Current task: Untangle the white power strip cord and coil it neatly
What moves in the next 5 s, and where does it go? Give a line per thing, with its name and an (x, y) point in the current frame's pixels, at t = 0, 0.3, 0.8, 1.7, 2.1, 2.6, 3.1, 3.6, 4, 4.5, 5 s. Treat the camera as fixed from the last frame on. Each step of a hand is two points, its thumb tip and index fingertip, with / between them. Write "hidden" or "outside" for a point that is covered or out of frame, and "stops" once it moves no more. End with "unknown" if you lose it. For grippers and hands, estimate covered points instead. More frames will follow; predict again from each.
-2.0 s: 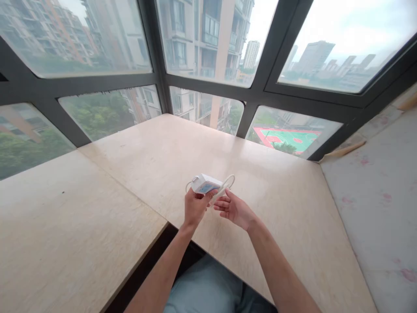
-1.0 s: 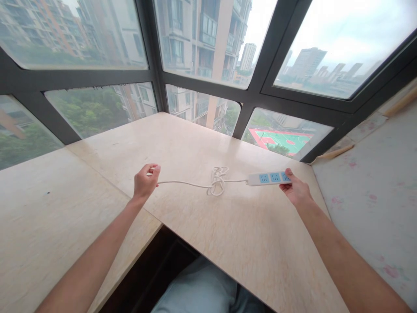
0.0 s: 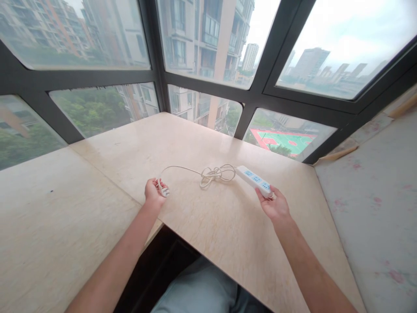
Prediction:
white power strip with blue sockets and cord: (254, 180) (237, 192) (240, 203) (240, 219) (246, 216) (235, 222) (234, 223) (202, 202) (153, 187) (128, 190) (133, 188)
left hand: (159, 179)/(159, 181) (191, 192)/(191, 189) (211, 197)/(209, 198) (219, 190)/(219, 189) (222, 187)/(222, 187) (222, 181)/(222, 183) unknown
right hand: (268, 187)/(270, 185) (241, 202)/(241, 196) (244, 216)/(240, 207) (246, 236)/(238, 219) (257, 230)/(248, 220) (248, 208)/(243, 205) (229, 185)/(221, 184) (241, 185)/(241, 184) (248, 183)/(250, 182) (229, 182)/(229, 176) (195, 204)/(188, 194)

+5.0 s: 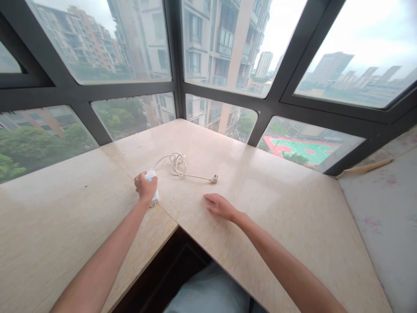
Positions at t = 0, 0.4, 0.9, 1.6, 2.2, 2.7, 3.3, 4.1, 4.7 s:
left hand: (155, 177)/(148, 172) (213, 193)/(215, 186) (265, 216)/(269, 216) (265, 217)/(269, 219) (265, 218)/(269, 219) (265, 218)/(269, 219) (265, 217)/(269, 219) (263, 215)/(267, 216) (261, 217)/(266, 219)
right hand: (209, 208)/(202, 197) (271, 216)/(266, 214) (325, 234)/(325, 246) (325, 236)/(324, 246) (325, 239)/(320, 243) (324, 237)/(318, 245) (328, 241)/(326, 251) (332, 246)/(329, 252) (333, 247)/(330, 249)

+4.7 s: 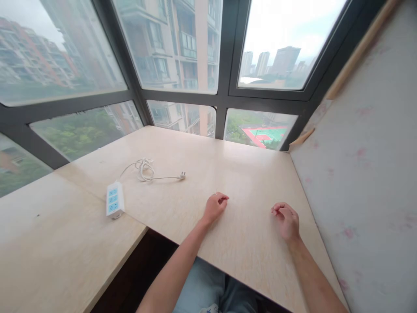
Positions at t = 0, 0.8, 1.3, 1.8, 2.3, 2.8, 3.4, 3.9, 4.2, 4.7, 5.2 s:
white power strip with blue sockets and cord: (115, 199) (115, 199) (115, 199) (111, 197) (138, 203) (162, 198) (161, 196) (161, 197) (157, 198) (157, 196) (154, 199)
left hand: (224, 201)/(229, 201) (168, 178)/(173, 176) (151, 170)/(144, 165) (156, 169)/(157, 169) (208, 182)/(206, 179) (221, 197)/(220, 187) (226, 200)/(231, 197) (206, 190)/(208, 189) (197, 191)/(202, 187) (210, 200)/(214, 196) (222, 206)/(222, 203)
right hand: (277, 209)/(276, 211) (273, 209)/(274, 207) (273, 208)/(274, 207) (272, 207)/(273, 206) (271, 206)/(269, 206) (267, 205)/(265, 201) (253, 198)/(247, 189) (269, 192)/(268, 191) (275, 190)/(277, 191) (266, 189)/(267, 185) (254, 194)/(254, 186)

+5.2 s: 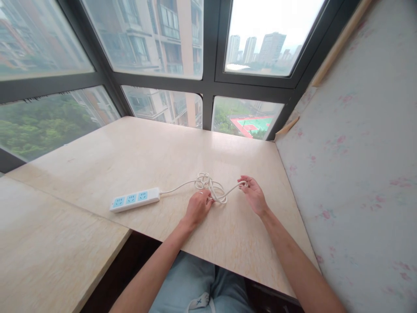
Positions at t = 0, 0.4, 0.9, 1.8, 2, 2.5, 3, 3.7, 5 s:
white power strip with blue sockets and cord: (135, 200) (135, 200) (136, 199) (138, 200) (139, 199) (140, 199) (141, 199) (143, 199) (147, 199)
left hand: (211, 199)/(211, 197) (208, 198)/(207, 188) (209, 198)/(208, 188) (221, 199)/(222, 192) (219, 198)/(219, 190) (221, 194)/(216, 195) (222, 196)/(218, 197) (206, 202)/(206, 200) (161, 200)/(163, 216)
right hand: (243, 185)/(242, 177) (246, 185)/(242, 179) (247, 188)/(243, 187) unknown

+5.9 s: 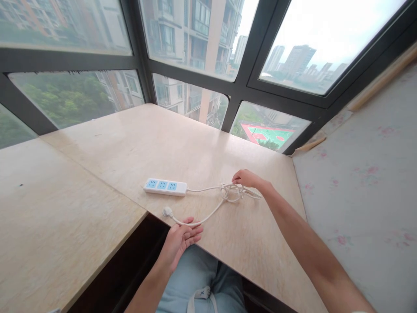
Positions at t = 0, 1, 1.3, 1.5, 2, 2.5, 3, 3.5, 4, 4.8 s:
white power strip with blue sockets and cord: (166, 187) (186, 189) stops
left hand: (192, 228)/(192, 219) (232, 191)/(230, 184) (248, 184)/(242, 182) (250, 189)/(245, 190) (254, 194)/(243, 198) (251, 194)/(242, 193) (245, 197)/(239, 198) (245, 196)/(237, 199) (243, 195)/(236, 199) (246, 197)/(241, 204)
right hand: (235, 183)/(234, 185) (265, 187)/(265, 187) (269, 192)/(267, 192) (265, 193)/(262, 192) (258, 198)/(256, 203) (269, 199)/(265, 200) (282, 207)/(280, 207) (261, 200)/(260, 198) (287, 197)/(284, 196) (267, 204)/(264, 200)

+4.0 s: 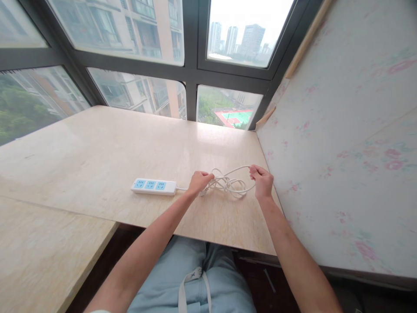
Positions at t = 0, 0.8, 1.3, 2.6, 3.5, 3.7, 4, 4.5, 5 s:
white power strip with blue sockets and cord: (153, 186) (155, 187) (155, 187) (153, 187) (155, 187) (154, 187) (154, 187) (148, 187) (138, 186)
left hand: (213, 177)/(207, 182) (215, 178)/(212, 185) (213, 175)/(212, 182) (214, 182)/(210, 185) (209, 176)/(210, 181) (209, 174)/(209, 177) (208, 172)/(208, 176) (204, 173)/(202, 180) (194, 185)/(194, 179)
right hand: (249, 168)/(248, 167) (233, 178)/(231, 175) (234, 175)/(232, 178) (240, 180)/(238, 183) (225, 184)/(225, 186) (225, 181)/(226, 189) (229, 182)/(230, 192) (288, 170)/(283, 173) (275, 150)/(275, 153)

